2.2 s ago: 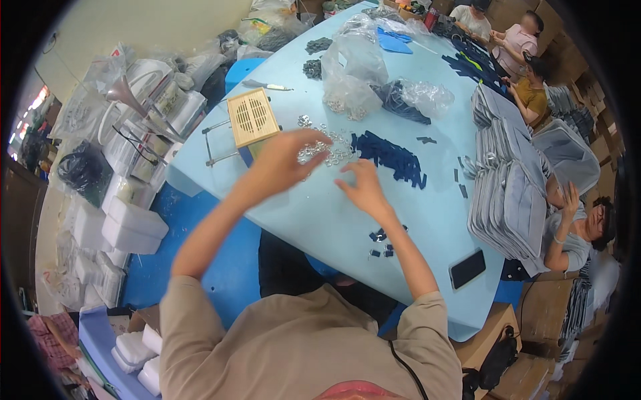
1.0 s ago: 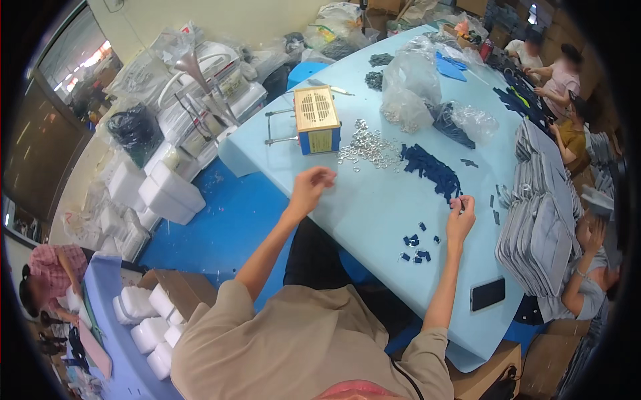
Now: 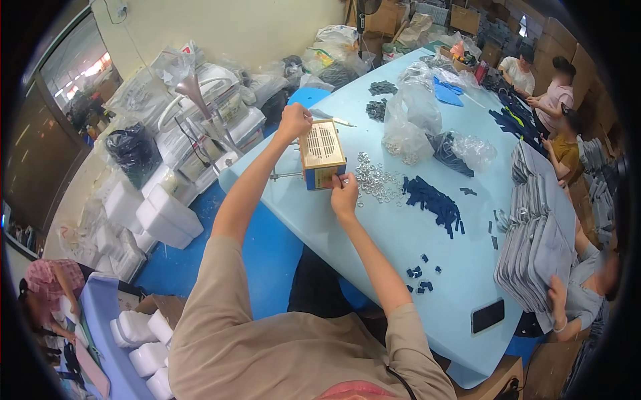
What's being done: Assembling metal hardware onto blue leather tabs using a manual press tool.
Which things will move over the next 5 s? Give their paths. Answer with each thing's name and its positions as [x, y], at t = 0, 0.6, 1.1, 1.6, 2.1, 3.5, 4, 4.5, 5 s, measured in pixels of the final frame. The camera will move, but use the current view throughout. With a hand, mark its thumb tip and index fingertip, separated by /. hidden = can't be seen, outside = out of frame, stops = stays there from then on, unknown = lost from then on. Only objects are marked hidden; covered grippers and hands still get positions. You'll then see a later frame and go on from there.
blue leather tab: [340, 180] [347, 174] [372, 272] [370, 310] [342, 334] [324, 344] [335, 333] [336, 319] [352, 317]
silver metal D-ring: hidden hidden hidden [366, 308] [338, 335] [322, 340] [333, 331] [333, 318] [349, 318]
left hand: [309, 120]/[308, 116] [306, 116]/[305, 112] [356, 260]/[360, 256] [365, 305]/[369, 300] [335, 337]/[340, 327] [316, 338]/[321, 334] [326, 331]/[333, 325] [328, 314]/[337, 313] [347, 318]/[355, 312]
right hand: [334, 175]/[338, 180] [346, 172]/[346, 171] [377, 275]/[374, 268] [376, 313]/[375, 307] [348, 335]/[347, 331] [332, 346]/[331, 343] [341, 338]/[342, 335] [344, 320]/[343, 318] [359, 319]/[361, 311]

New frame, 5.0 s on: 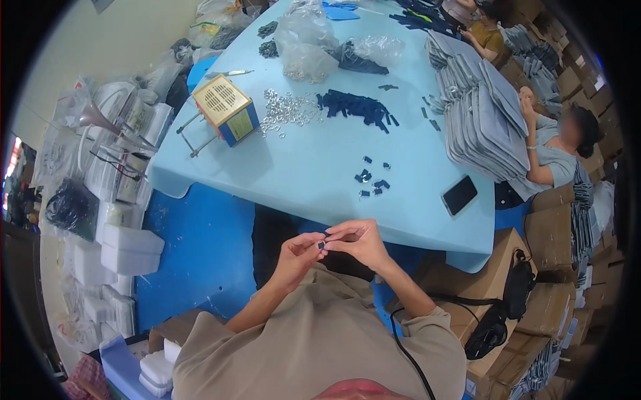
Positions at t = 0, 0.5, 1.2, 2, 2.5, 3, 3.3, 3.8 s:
blue leather tab: [322, 244] [306, 222] [294, 205] [300, 186] [295, 189] [299, 182] stops
silver metal D-ring: [320, 246] [304, 225] [292, 207] [296, 187] [293, 191] [297, 183] stops
left hand: [319, 247]/[323, 237] [302, 223]/[306, 215] [292, 211]/[291, 204] [297, 189]/[294, 185] [292, 193]/[291, 190] [296, 188]/[292, 180] [298, 186]/[296, 178] [297, 188]/[295, 186]
right hand: [330, 242]/[327, 234] [310, 217]/[306, 207] [302, 207]/[297, 200] [306, 190]/[302, 183] [302, 191]/[298, 187] [305, 184]/[302, 172] stops

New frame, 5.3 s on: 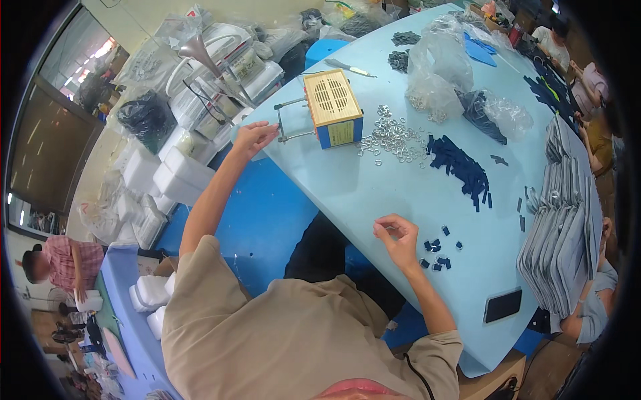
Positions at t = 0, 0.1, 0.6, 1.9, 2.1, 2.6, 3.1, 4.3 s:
blue leather tab: [277, 127] [277, 126] [279, 128] [274, 129] [276, 145] [324, 211] [364, 230] [410, 223]
silver metal D-ring: hidden hidden hidden hidden hidden hidden [360, 228] [406, 223]
left hand: [272, 126]/[266, 123] [272, 127]/[266, 123] [273, 126]/[266, 123] [270, 131]/[262, 126] [272, 147]/[261, 139] [317, 211]/[307, 197] [358, 230]/[348, 219] [372, 166]/[376, 161]

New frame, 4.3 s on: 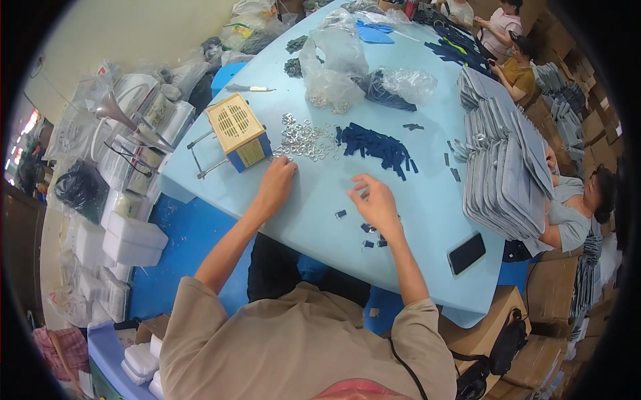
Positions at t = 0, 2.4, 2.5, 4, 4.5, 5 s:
blue leather tab: hidden [300, 240] [300, 240] [303, 245] [254, 218] [198, 165]
silver metal D-ring: [291, 162] [296, 240] [296, 240] [300, 246] hidden hidden
left hand: [292, 173]/[293, 167] [294, 241]/[295, 234] [293, 240]/[294, 234] [298, 249]/[298, 242] [251, 221]/[250, 221] [193, 166]/[189, 166]
right hand: [349, 193]/[353, 182] [305, 241]/[306, 231] [305, 242]/[306, 231] [308, 250]/[307, 242] [311, 239]/[310, 232] [333, 202]/[329, 200]

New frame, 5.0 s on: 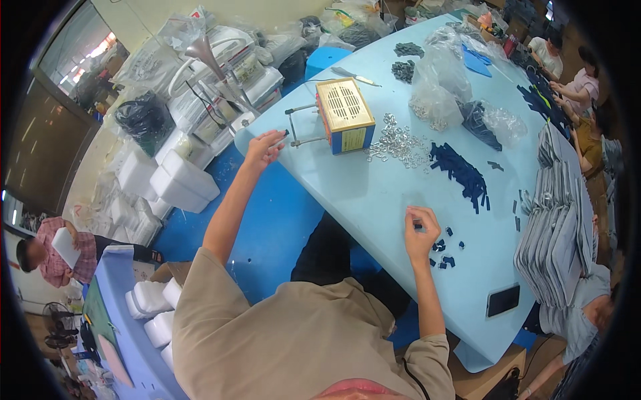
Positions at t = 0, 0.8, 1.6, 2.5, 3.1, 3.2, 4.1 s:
blue leather tab: [286, 133] [291, 134] [288, 137] [359, 237] [375, 245] [381, 247] [428, 246]
silver metal D-ring: hidden hidden hidden [354, 234] [371, 244] [378, 246] [424, 244]
left hand: [283, 132]/[276, 131] [288, 134]/[282, 130] [284, 138]/[277, 134] [352, 237]/[342, 220] [369, 245]/[366, 233] [376, 247]/[374, 234] [377, 158]/[380, 156]
right hand: [411, 213]/[409, 210] [411, 213]/[411, 209] [410, 212]/[410, 209] [361, 243]/[367, 234] [377, 250]/[384, 239] [382, 249]/[390, 241] [437, 176]/[438, 166]

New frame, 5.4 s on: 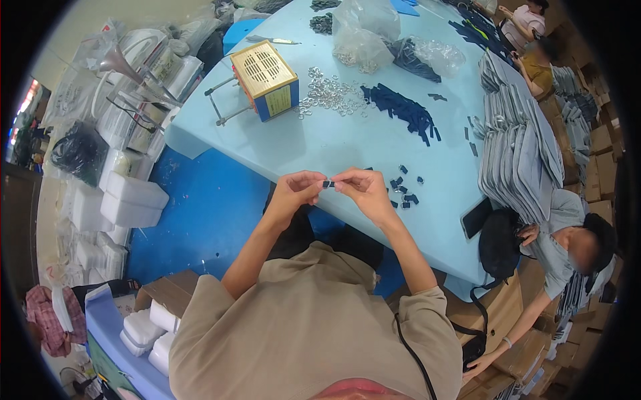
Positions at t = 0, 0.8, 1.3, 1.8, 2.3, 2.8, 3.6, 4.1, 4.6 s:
blue leather tab: [329, 184] [330, 190] [333, 196] [338, 197] [344, 199] [337, 195] [328, 191] [203, 123] [212, 114]
silver metal D-ring: [325, 184] [324, 188] [328, 195] [335, 197] [340, 198] [333, 195] [323, 190] hidden hidden
left hand: [321, 183]/[325, 179] [327, 192]/[324, 184] [331, 201]/[328, 195] [334, 202]/[332, 195] [340, 203]/[336, 199] [333, 201]/[329, 196] [325, 194]/[319, 192] [198, 124]/[189, 126] [209, 114]/[201, 116]
right hand: [336, 185]/[332, 179] [338, 192]/[334, 185] [340, 201]/[339, 192] [346, 201]/[346, 193] [350, 202]/[351, 194] [346, 198]/[345, 192] [337, 194]/[333, 188] [395, 139]/[394, 134] [400, 141]/[400, 135]

